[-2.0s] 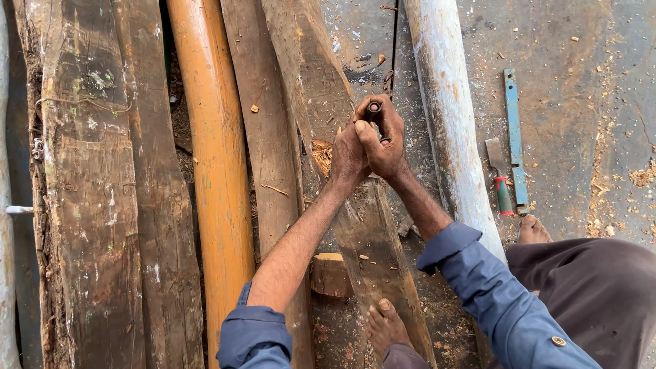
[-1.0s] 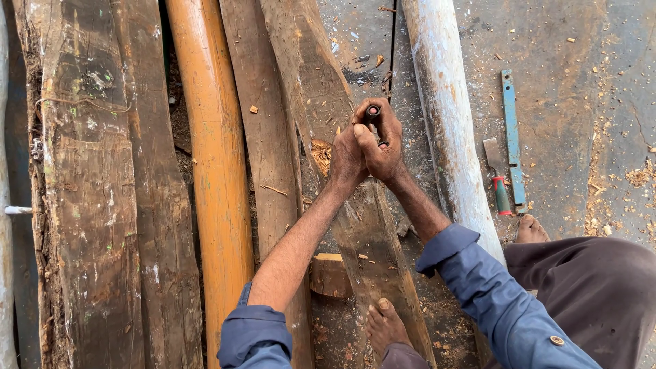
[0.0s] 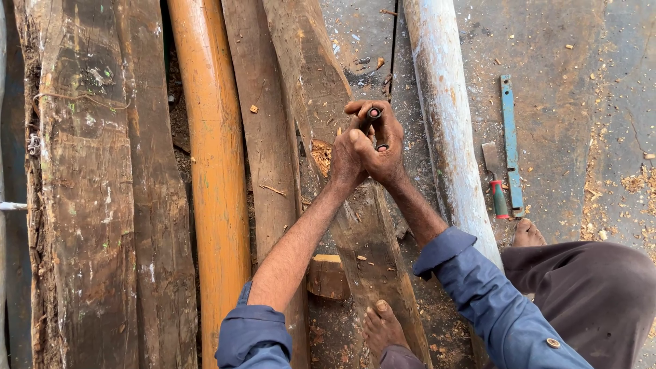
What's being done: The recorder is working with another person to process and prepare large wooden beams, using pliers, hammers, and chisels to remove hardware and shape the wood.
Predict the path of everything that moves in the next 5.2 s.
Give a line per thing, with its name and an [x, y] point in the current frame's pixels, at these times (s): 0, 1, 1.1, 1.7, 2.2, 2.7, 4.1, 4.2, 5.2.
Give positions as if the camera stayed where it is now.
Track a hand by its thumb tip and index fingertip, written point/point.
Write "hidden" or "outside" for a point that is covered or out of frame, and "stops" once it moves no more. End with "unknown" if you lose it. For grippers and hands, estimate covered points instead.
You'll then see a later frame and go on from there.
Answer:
black-handled pliers: [375, 127] [355, 92] [361, 101] [360, 128] [375, 110] [384, 120] [366, 118] stops
left hand: [388, 142]/[367, 122] [371, 124]/[361, 116] [374, 122]/[365, 117] [376, 135]/[361, 125] [373, 123]/[368, 123] [377, 131]/[366, 121] stops
right hand: [357, 132]/[360, 114] [341, 90]/[346, 87] [351, 100]/[355, 96] [343, 129]/[348, 119] [363, 106]/[364, 103] [369, 119]/[371, 109] [352, 118]/[350, 100] [353, 118]/[351, 102] [353, 116]/[354, 108]

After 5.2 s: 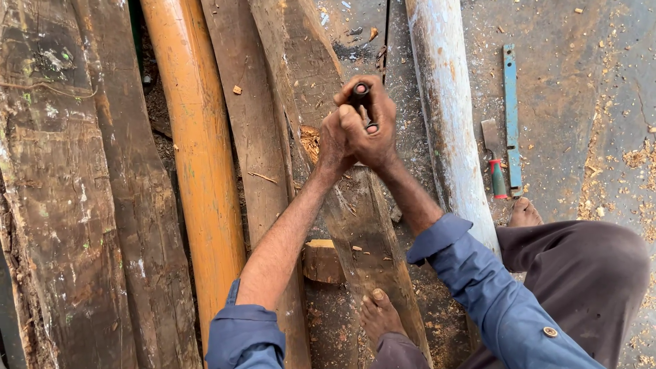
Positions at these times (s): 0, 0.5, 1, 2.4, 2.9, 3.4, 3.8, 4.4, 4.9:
black-handled pliers: [363, 106] [364, 91] [349, 99] [354, 116] [321, 111] [351, 81] [355, 113] [366, 114] [355, 118]
left hand: [375, 121]/[361, 111] [380, 113]/[361, 97] [360, 108]/[348, 100] [361, 129]/[350, 128] [365, 112]/[345, 94] [360, 102]/[341, 87] [356, 102]/[350, 86] [357, 98]/[356, 96] [354, 110]/[350, 92]
right hand: [347, 106]/[348, 96] [355, 84]/[355, 80] [332, 80]/[331, 79] [357, 103]/[364, 107] [301, 105]/[304, 98] [334, 74]/[338, 80] [345, 86]/[342, 83] [386, 69]/[374, 75] [394, 87]/[386, 86]

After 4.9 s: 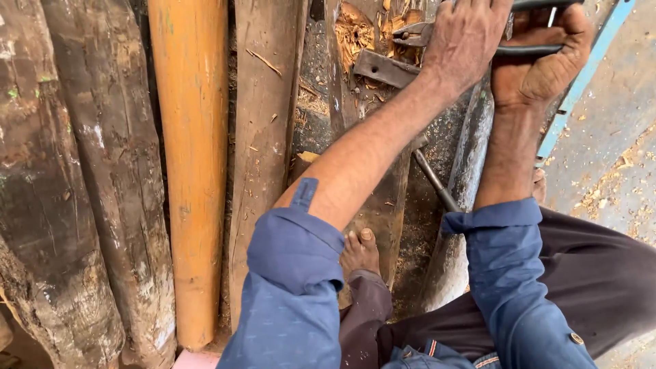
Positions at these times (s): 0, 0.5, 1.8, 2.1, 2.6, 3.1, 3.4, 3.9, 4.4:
black-handled pliers: [482, 37] [437, 26] [436, 18] [433, 15] [441, 8] [471, 104] [444, 108] [517, 18] [467, 82]
right hand: [579, 15]/[566, 6] [592, 0]/outside outside outside outside [554, 58]/[545, 53] [536, 54]/[526, 48] [526, 51]/[513, 49] [566, 22]/[542, 24]

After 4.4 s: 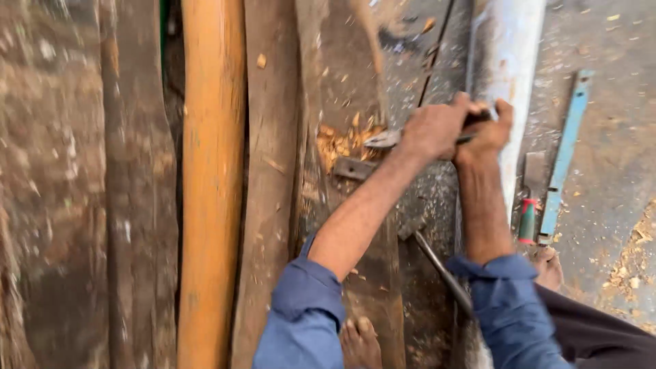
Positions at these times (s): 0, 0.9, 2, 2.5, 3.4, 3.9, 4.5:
black-handled pliers: [430, 135] [442, 102] [436, 93] [439, 117] [442, 103] [445, 92] [460, 77]
left hand: [450, 116]/[454, 87] [460, 79]/[451, 50] [455, 59]/[448, 69] [461, 86]/[458, 85] [454, 96]/[448, 101] [459, 92]/[456, 89] [480, 48]/[461, 46]
right hand: [498, 85]/[480, 88] [511, 66]/[499, 54] [493, 41]/[492, 44] [507, 41]/[495, 49] [525, 65]/[506, 73] [498, 77]/[492, 66] [566, 12]/[525, 52]

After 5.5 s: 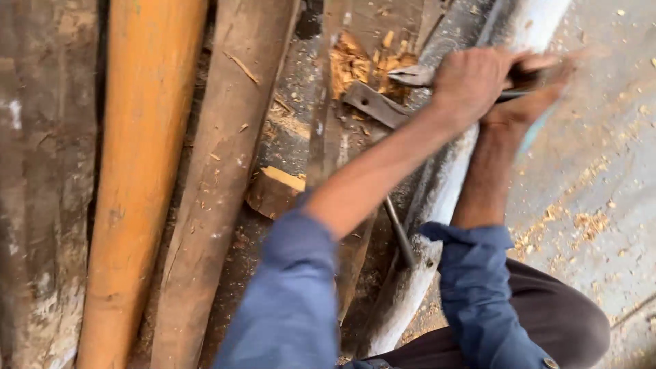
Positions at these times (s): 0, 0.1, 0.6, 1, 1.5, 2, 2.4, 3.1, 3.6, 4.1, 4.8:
black-handled pliers: [472, 80] [457, 79] [475, 65] [468, 75] [467, 75] [473, 59] [460, 88] [462, 105] [442, 109] [438, 89] [512, 53]
rusty metal plate with hole: [377, 106] [377, 106] [377, 106] [377, 106] [377, 106] [377, 106] [377, 106] [377, 106] [377, 106] [410, 111] [478, 123]
left hand: [515, 76]/[512, 47] [500, 86]/[487, 62] [491, 90]/[504, 27] [487, 61]/[476, 56] [485, 49]/[472, 55] [498, 30]/[490, 25] [485, 86]/[481, 86] [472, 105]/[474, 96] [454, 102]/[453, 103] [427, 95]/[425, 91] [530, 77]/[521, 70]
right hand: [597, 62]/[550, 64] [555, 62]/[529, 61] [564, 46]/[558, 22] [560, 76]/[542, 56] [566, 51]/[545, 65] [613, 5]/[558, 33] [530, 92]/[513, 93] [580, 84]/[582, 56] [529, 85]/[522, 66] [508, 105]/[490, 90] [502, 111]/[486, 83]

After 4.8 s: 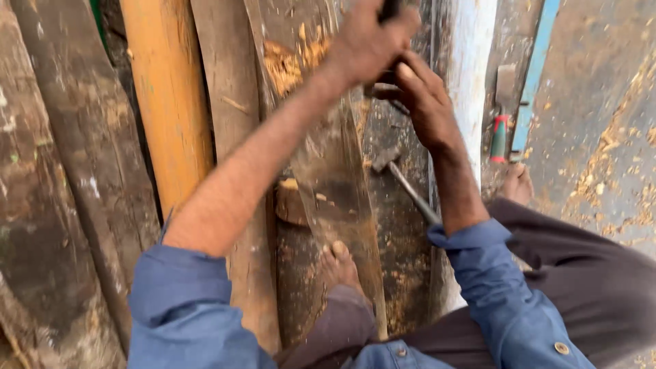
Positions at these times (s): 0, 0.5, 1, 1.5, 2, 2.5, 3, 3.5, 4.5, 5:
black-handled pliers: [385, 26] [372, 29] [194, 94] [203, 259] [204, 257] [202, 254] [212, 197] [279, 193] [424, 139] [467, 150]
rusty metal plate with hole: [387, 92] [412, 112] [343, 131] [339, 97] [342, 98] [352, 113] [368, 102] [412, 114] stops
chisel with green and red handle: [501, 115] [501, 115] [501, 115] [501, 115] [501, 115] [501, 115] [501, 115] [493, 87] [520, 103] [554, 124]
purple washer: hidden [373, 86] [355, 76] stops
left hand: [411, 34]/[404, 32] [392, 22]/[398, 10] [218, 117]/[204, 124] [223, 265]/[211, 256] [226, 258]/[207, 238] [223, 254]/[209, 233] [232, 202]/[222, 171] [300, 208]/[306, 173] [436, 151]/[444, 150] [465, 164]/[469, 163]
right hand: [405, 72]/[390, 56] [394, 114]/[392, 103] [466, 78]/[468, 73] [363, 110]/[378, 88] [366, 117]/[378, 94] [375, 130]/[381, 119] [374, 117]/[383, 111] [473, 101]/[486, 99] [476, 118]/[486, 123] [499, 126]/[492, 131]

